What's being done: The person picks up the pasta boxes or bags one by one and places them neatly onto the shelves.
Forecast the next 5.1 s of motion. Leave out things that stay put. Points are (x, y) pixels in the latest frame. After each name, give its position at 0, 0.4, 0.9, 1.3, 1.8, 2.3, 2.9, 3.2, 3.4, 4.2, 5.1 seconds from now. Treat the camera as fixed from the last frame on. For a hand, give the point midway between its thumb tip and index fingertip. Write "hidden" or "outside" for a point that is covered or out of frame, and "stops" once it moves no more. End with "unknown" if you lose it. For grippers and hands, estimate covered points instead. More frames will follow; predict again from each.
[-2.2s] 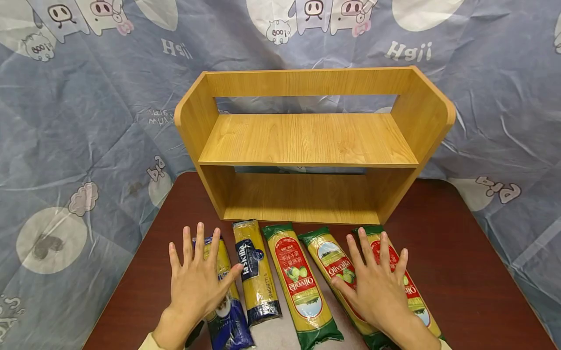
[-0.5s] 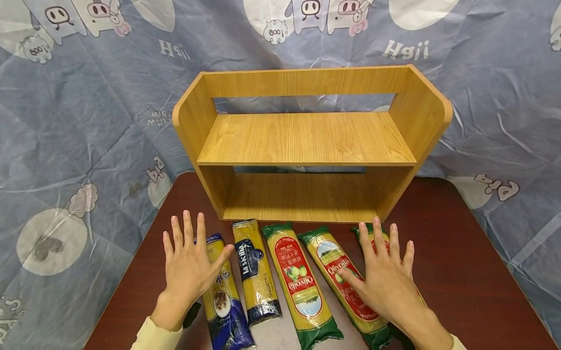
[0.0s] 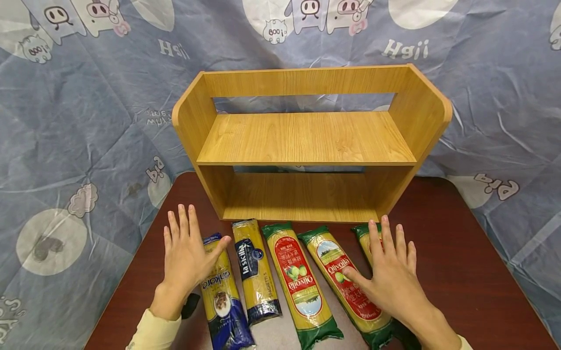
left hand: (215, 222) (212, 214) (207, 206) (206, 202) (205, 196) (203, 190) (210, 184) (216, 180) (218, 180) (223, 180) (224, 180)
right hand: (365, 244) (376, 243) (393, 244) (408, 248) (416, 257) (417, 266) (412, 276) (405, 284) (404, 285) (408, 298) (412, 306)

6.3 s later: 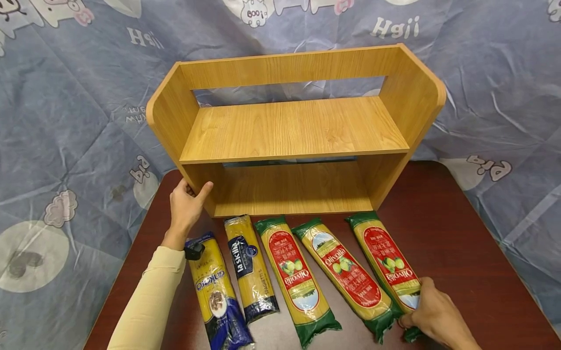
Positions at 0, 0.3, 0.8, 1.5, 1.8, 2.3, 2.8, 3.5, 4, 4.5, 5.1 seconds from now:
green and red Olivoila spaghetti bag: (391, 269) (392, 269) (392, 270) (395, 270) (397, 271) (400, 270) (398, 262) (388, 240) (385, 221) (376, 212) (366, 204)
right hand: (417, 306) (414, 304) (418, 304) (421, 304) (423, 306) (426, 305) (421, 296) (407, 272) (403, 255) (395, 243) (383, 230)

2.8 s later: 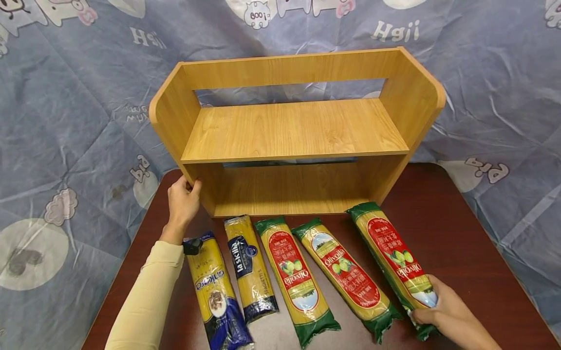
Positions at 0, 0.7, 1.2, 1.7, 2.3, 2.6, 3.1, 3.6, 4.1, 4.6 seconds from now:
green and red Olivoila spaghetti bag: (397, 262) (388, 240) (384, 222) (376, 212) (366, 205) (362, 200) (355, 198) (351, 198) stops
right hand: (420, 297) (406, 272) (402, 255) (394, 243) (382, 231) (375, 225) (367, 222) (363, 221) stops

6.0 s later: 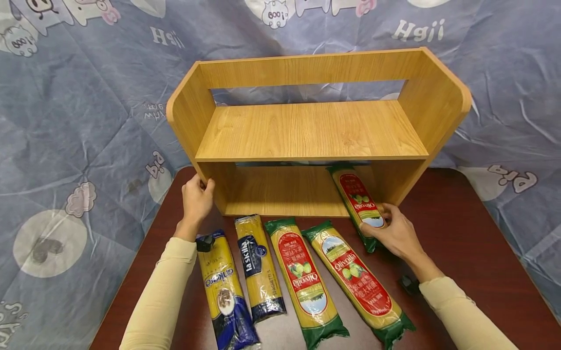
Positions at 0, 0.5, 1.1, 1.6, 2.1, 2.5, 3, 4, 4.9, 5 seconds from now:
right hand: (381, 214) (385, 214) (388, 213) (392, 219) (390, 228) (382, 235) (370, 249) (364, 261) (360, 277) (361, 279)

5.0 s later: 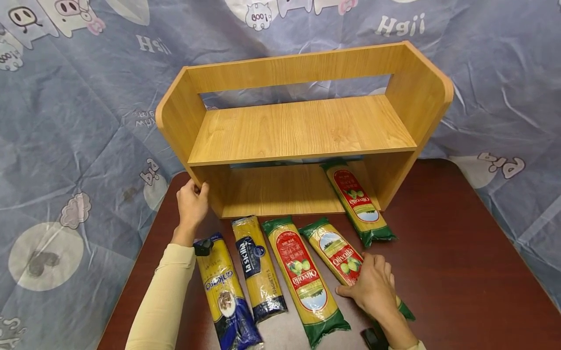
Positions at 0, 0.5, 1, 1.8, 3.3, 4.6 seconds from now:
green and red Olivoila spaghetti bag: (354, 274) (355, 274) (355, 274) (357, 273) (347, 235) (330, 209)
right hand: (358, 273) (360, 278) (360, 279) (359, 277) (352, 238) (333, 216)

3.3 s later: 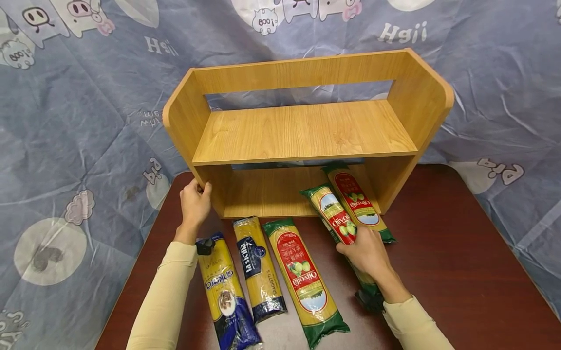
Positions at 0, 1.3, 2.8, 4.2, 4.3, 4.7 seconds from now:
green and red Olivoila spaghetti bag: (348, 236) (332, 210) (321, 199) stops
right hand: (352, 240) (334, 218) (322, 205) (319, 202) stops

